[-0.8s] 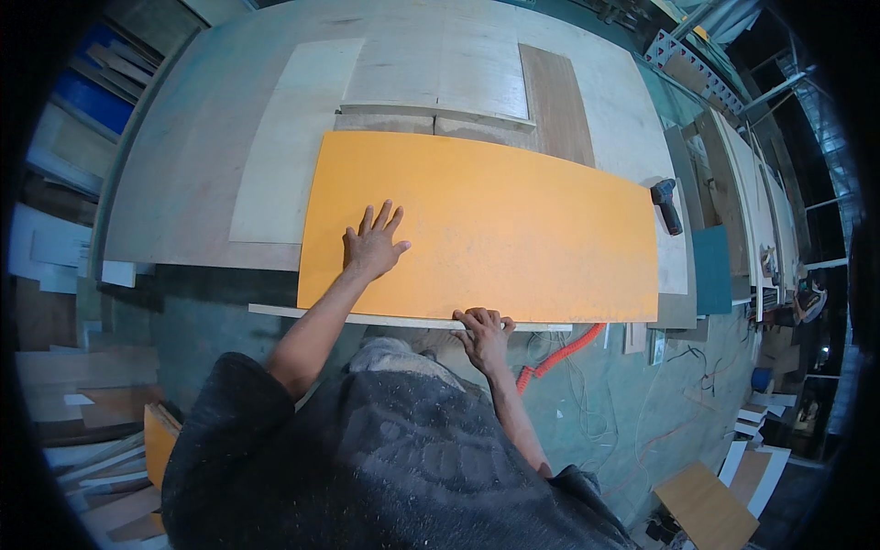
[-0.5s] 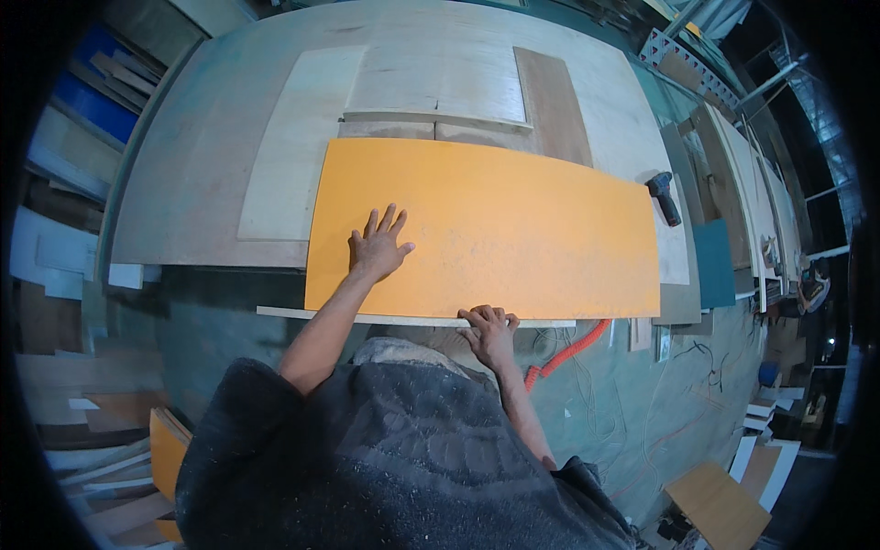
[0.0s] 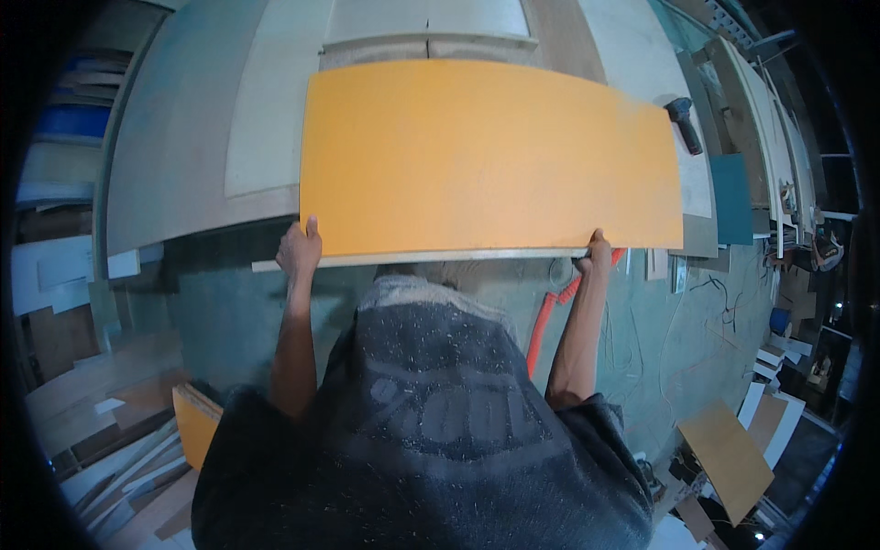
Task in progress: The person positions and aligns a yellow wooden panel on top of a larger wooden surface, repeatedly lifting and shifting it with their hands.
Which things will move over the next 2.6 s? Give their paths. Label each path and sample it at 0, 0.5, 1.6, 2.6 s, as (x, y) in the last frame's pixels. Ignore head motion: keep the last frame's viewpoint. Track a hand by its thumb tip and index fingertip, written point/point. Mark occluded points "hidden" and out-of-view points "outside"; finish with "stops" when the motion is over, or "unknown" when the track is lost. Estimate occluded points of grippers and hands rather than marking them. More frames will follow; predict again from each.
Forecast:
yellow wooden panel: (488, 158) (471, 161) (490, 165) (514, 138)
left hand: (312, 221)/(300, 232) (315, 225)/(302, 238) (321, 224)/(307, 234) (394, 171)/(386, 130)
right hand: (600, 227)/(591, 220) (597, 230)/(591, 223) (605, 239)/(598, 235) (471, 247)/(472, 219)

